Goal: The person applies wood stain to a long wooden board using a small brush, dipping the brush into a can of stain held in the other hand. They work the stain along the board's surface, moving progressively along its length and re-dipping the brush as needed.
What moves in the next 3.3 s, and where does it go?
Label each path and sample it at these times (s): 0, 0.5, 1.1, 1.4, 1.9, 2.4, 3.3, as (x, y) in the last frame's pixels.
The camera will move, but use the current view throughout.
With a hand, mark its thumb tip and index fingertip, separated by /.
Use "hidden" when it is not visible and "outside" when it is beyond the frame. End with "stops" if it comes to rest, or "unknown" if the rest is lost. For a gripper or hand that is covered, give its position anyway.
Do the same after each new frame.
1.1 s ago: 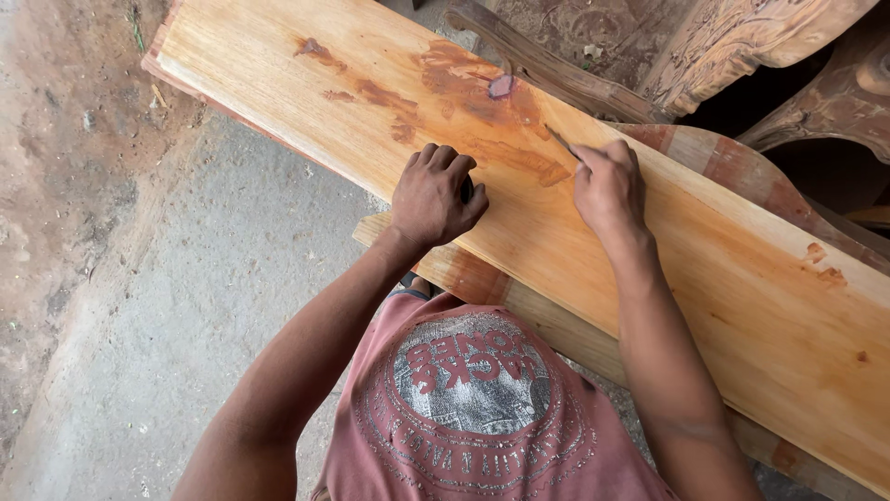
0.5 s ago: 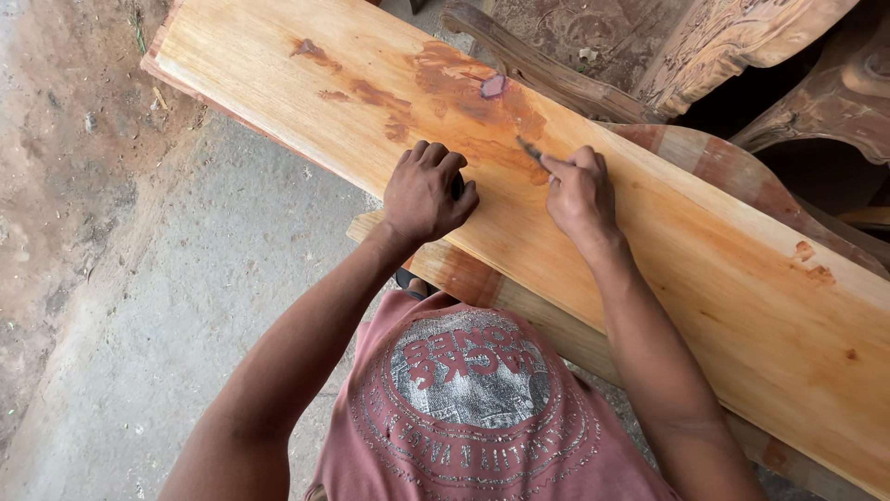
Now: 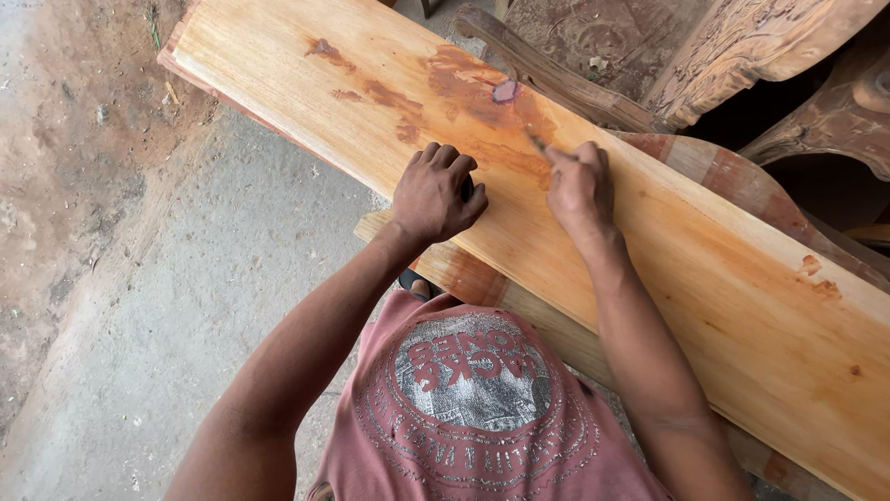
small metal blade tool: (538, 142) (546, 118) (579, 146) (579, 137) (575, 136) (539, 151) (616, 274)
right hand: (557, 166)/(551, 151) (558, 140)/(553, 124) (588, 149)/(602, 151) (585, 148)/(579, 132) (586, 163)/(583, 143) (553, 171)/(547, 153) (628, 292)/(628, 285)

